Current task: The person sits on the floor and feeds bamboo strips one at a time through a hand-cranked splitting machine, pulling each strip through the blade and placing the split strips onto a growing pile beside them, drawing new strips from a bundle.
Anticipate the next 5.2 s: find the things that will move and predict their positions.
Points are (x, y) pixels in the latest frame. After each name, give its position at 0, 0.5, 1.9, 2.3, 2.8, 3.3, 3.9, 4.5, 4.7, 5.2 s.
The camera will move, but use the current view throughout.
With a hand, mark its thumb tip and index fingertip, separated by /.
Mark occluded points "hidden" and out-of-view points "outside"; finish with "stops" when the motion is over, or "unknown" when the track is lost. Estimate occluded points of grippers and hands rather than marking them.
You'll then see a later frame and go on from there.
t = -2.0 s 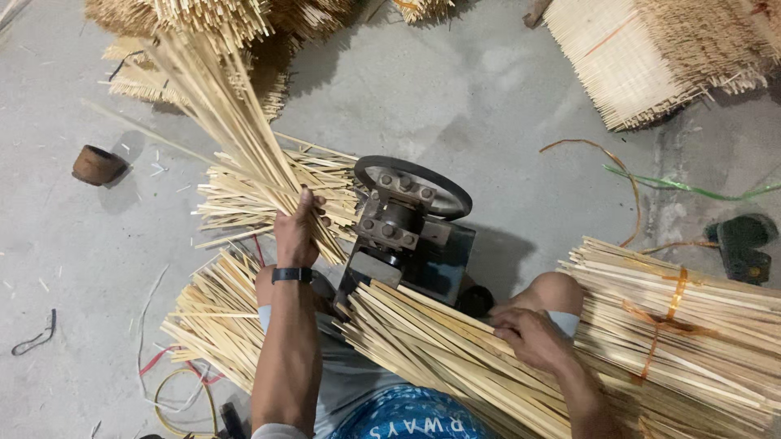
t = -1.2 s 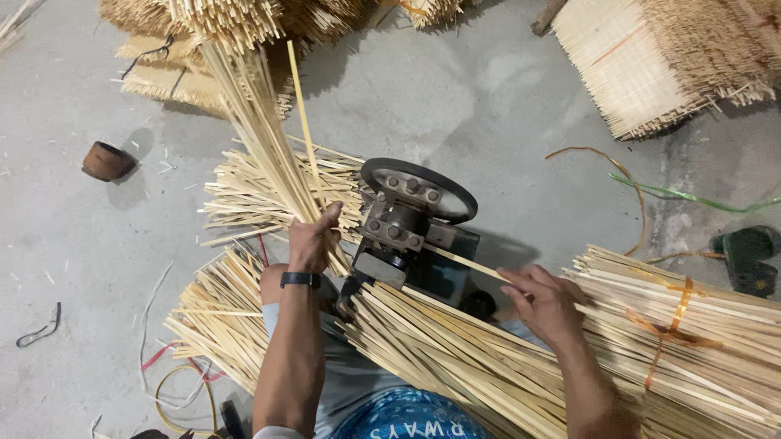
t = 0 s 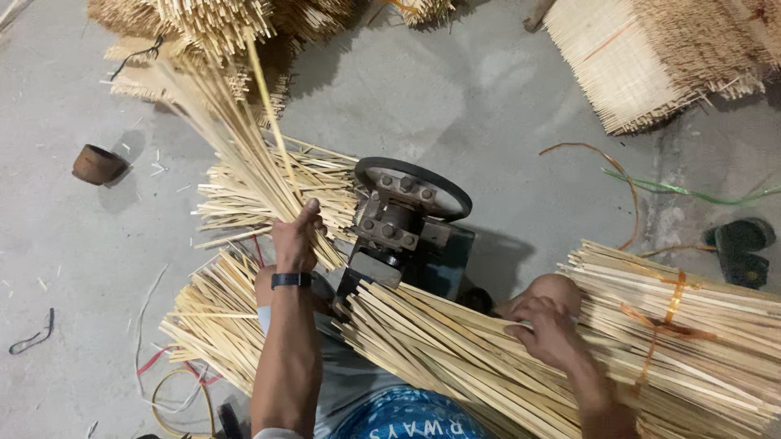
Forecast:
bunch of split bamboo strips: (250, 156) (270, 154) (261, 153) (255, 151) (252, 154) (255, 150) (266, 152) (222, 152) (233, 145) (271, 150)
bamboo strip: (476, 315) (497, 275) hidden hidden hidden hidden hidden hidden hidden hidden
bamboo strip: hidden hidden hidden (475, 299) (471, 263) (201, 155) hidden hidden hidden hidden
bamboo strip: hidden hidden hidden hidden hidden (467, 303) (481, 268) hidden hidden hidden
bamboo strip: hidden hidden hidden hidden hidden hidden hidden (497, 286) (498, 279) (477, 270)
left hand: (313, 200)/(309, 203) (327, 209)/(316, 200) (325, 200)/(319, 196) (314, 195)/(313, 195) (318, 200)/(310, 195) (310, 195)/(311, 194) (330, 204)/(318, 196) (284, 189)/(282, 190) (303, 197)/(293, 197) (332, 207)/(320, 196)
right hand: (510, 329)/(509, 313) (564, 305)/(564, 299) (509, 290)/(518, 278) (523, 316)/(521, 311) (503, 286)/(508, 273) (522, 320)/(520, 315) (507, 288)/(516, 275) (547, 310)/(547, 303) (545, 303)/(547, 295) (511, 295)/(519, 278)

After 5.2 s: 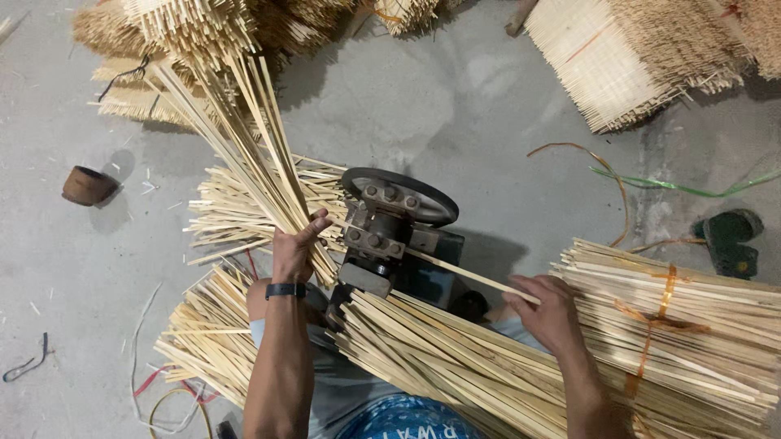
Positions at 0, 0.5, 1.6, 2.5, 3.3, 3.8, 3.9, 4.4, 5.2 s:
bunch of split bamboo strips: (259, 165) (245, 167) (221, 165) (247, 162) (252, 172) (253, 161) (249, 161) (237, 164) (226, 164)
bamboo strip: (470, 274) (187, 170) hidden hidden hidden hidden hidden hidden hidden
bamboo strip: hidden hidden (475, 295) (193, 166) hidden hidden hidden hidden hidden
bamboo strip: hidden hidden hidden hidden (471, 270) (233, 186) (212, 179) hidden hidden
bamboo strip: hidden hidden hidden hidden hidden hidden (456, 312) (466, 269) hidden
left hand: (322, 218)/(310, 208) (298, 209)/(300, 207) (288, 206)/(288, 207) (310, 210)/(303, 204) (316, 220)/(302, 210) (317, 214)/(315, 209) (313, 212)/(312, 208) (308, 214)/(299, 209) (298, 207)/(296, 203)
right hand: (505, 298)/(511, 280) (514, 326)/(512, 320) (527, 313)/(524, 305) (496, 334)/(499, 331) (516, 294)/(514, 282) (491, 336)/(493, 326) (505, 327)/(504, 324) (515, 287)/(513, 284) (486, 333)/(484, 329)

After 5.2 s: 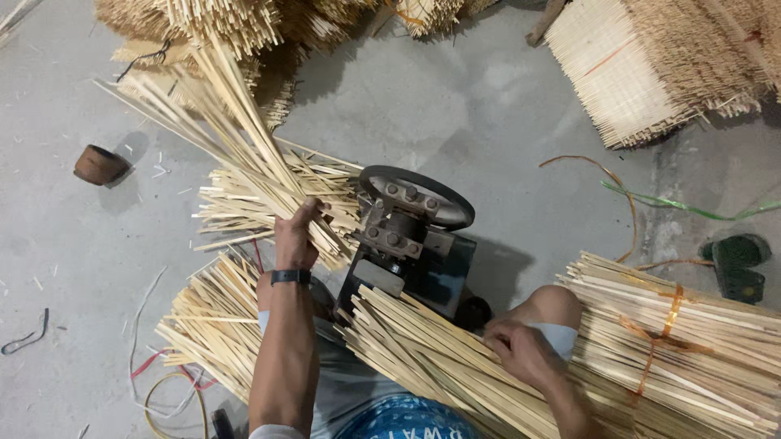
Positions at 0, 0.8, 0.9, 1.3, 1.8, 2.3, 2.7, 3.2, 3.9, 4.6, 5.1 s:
bunch of split bamboo strips: (244, 152) (280, 154) (282, 156) (274, 152) (240, 153) (264, 153) (233, 154) (272, 157) (235, 161) (264, 159) (127, 246)
bamboo strip: hidden (471, 273) (474, 275) (292, 198) hidden hidden hidden hidden hidden hidden hidden
bamboo strip: hidden hidden hidden (446, 317) (472, 275) (245, 171) hidden hidden hidden hidden hidden
bamboo strip: hidden hidden hidden hidden hidden hidden (487, 279) (472, 273) hidden hidden hidden
bamboo strip: hidden hidden hidden hidden hidden hidden hidden hidden (501, 286) (274, 182) hidden
left hand: (311, 200)/(310, 196) (338, 214)/(327, 201) (339, 214)/(329, 201) (329, 205)/(326, 199) (307, 204)/(302, 202) (327, 204)/(322, 198) (297, 200)/(294, 199) (330, 213)/(317, 201) (297, 203)/(293, 200) (331, 204)/(319, 192) (223, 262)/(208, 261)
right hand: (489, 340)/(488, 335) (516, 302)/(516, 295) (499, 304)/(500, 292) (479, 335)/(480, 333) (512, 295)/(510, 287) (475, 346)/(482, 340) (533, 303)/(532, 300) (490, 290)/(495, 281) (550, 315)/(552, 310) (470, 331)/(474, 322) (481, 327)/(482, 325)

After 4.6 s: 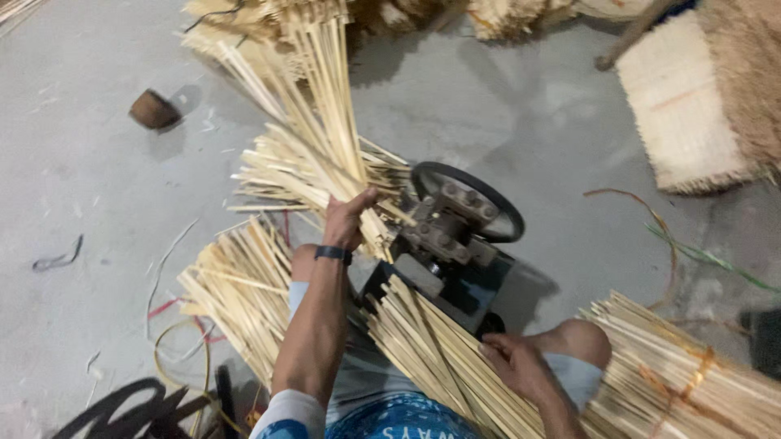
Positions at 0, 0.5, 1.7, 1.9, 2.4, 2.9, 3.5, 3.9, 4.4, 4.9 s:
bunch of split bamboo strips: (320, 134) (175, 193) (240, 303) (240, 303) (240, 303) (240, 303) (240, 303) hidden hidden hidden
small bunch of split bamboo strips: hidden hidden hidden hidden hidden (386, 208) (335, 161) (341, 150) (318, 153) (344, 149)
bamboo strip: hidden hidden hidden hidden hidden hidden (514, 298) (398, 214) hidden hidden
bamboo strip: hidden hidden hidden hidden hidden hidden hidden hidden (516, 300) (332, 162)
left hand: (374, 192)/(363, 177) (259, 226)/(243, 223) (313, 308)/(280, 305) (301, 257)/(272, 251) (382, 215)/(378, 205) (382, 191)/(391, 195) (358, 183)/(365, 185) (371, 185)/(382, 188) (343, 181)/(353, 185) (368, 184)/(379, 189)
right hand: (485, 346)/(489, 338) (495, 345)/(495, 342) (524, 288)/(531, 281) (518, 329)/(522, 322) (556, 322)/(558, 316) (502, 350)/(509, 343) (532, 320)/(535, 310) (496, 353)/(496, 350) (536, 324)/(541, 318) (492, 350)/(493, 346)

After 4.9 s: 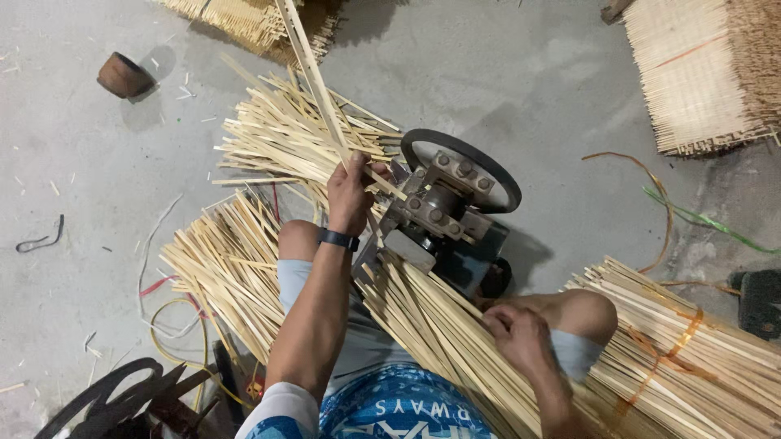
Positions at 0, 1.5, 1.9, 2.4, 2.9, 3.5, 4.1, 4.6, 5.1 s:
small bunch of split bamboo strips: (330, 116) (280, 106) (330, 109) (279, 99) (314, 114) (326, 105) (313, 118) (338, 115) (299, 110)
bamboo strip: hidden (507, 268) (469, 241) hidden hidden hidden hidden hidden hidden
bamboo strip: hidden hidden hidden (506, 290) (515, 263) (308, 116) hidden hidden hidden
bamboo strip: hidden hidden hidden hidden hidden (479, 301) (527, 270) (392, 189) (247, 96)
left hand: (356, 153)/(369, 159) (319, 140)/(334, 147) (361, 154)/(365, 161) (321, 143)/(335, 147) (357, 162)/(358, 164) (355, 146)/(367, 152) (350, 156)/(355, 163) (363, 154)/(371, 161) (328, 144)/(343, 144)
right hand: (486, 319)/(487, 314) (541, 293)/(542, 286) (477, 309)/(480, 297) (551, 306)/(551, 298) (562, 297)/(564, 290) (518, 327)/(517, 324) (585, 307)/(587, 304) (488, 332)/(487, 327) (507, 328)/(508, 326)

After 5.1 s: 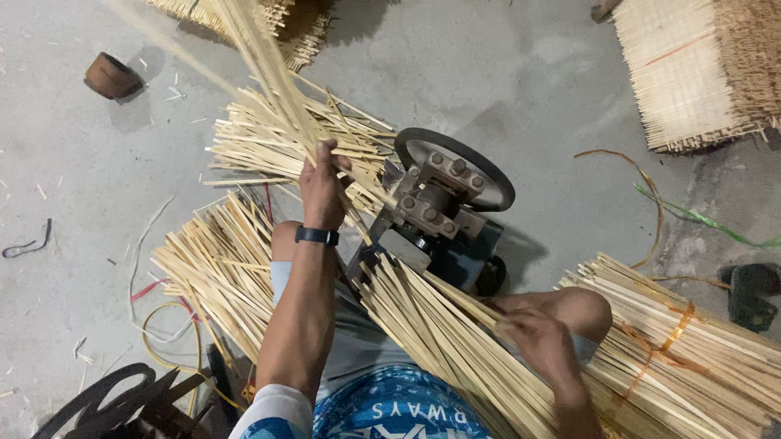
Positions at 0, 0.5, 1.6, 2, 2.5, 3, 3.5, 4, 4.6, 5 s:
small bunch of split bamboo strips: (290, 110) (324, 122) (224, 103) (301, 98) (314, 109) (289, 96) (323, 111) (309, 103) (317, 114) (311, 107)
bamboo strip: (476, 305) (494, 259) hidden hidden hidden hidden hidden hidden hidden hidden
bamboo strip: hidden hidden (502, 262) (244, 106) hidden hidden hidden hidden hidden hidden
bamboo strip: hidden hidden hidden (484, 302) (486, 251) (234, 88) hidden hidden hidden hidden
bamboo strip: hidden hidden hidden hidden hidden (503, 297) (493, 255) (239, 100) hidden hidden
bamboo strip: hidden hidden hidden hidden hidden hidden hidden (481, 309) (495, 259) (251, 90)
left hand: (321, 144)/(336, 144) (367, 161)/(362, 160) (248, 96)/(265, 104) (329, 134)/(334, 146) (351, 152)/(346, 151) (316, 133)/(326, 138) (356, 152)/(353, 153) (337, 143)/(340, 151) (354, 156)/(358, 165) (340, 145)/(343, 158)
right hand: (503, 326)/(503, 324) (516, 287)/(522, 275) (496, 311)/(502, 294) (531, 327)/(529, 322) (492, 288)/(498, 271) (550, 327)/(546, 321) (487, 296)/(493, 282) (506, 323)/(509, 318) (493, 296)/(501, 282) (510, 313)/(509, 307)

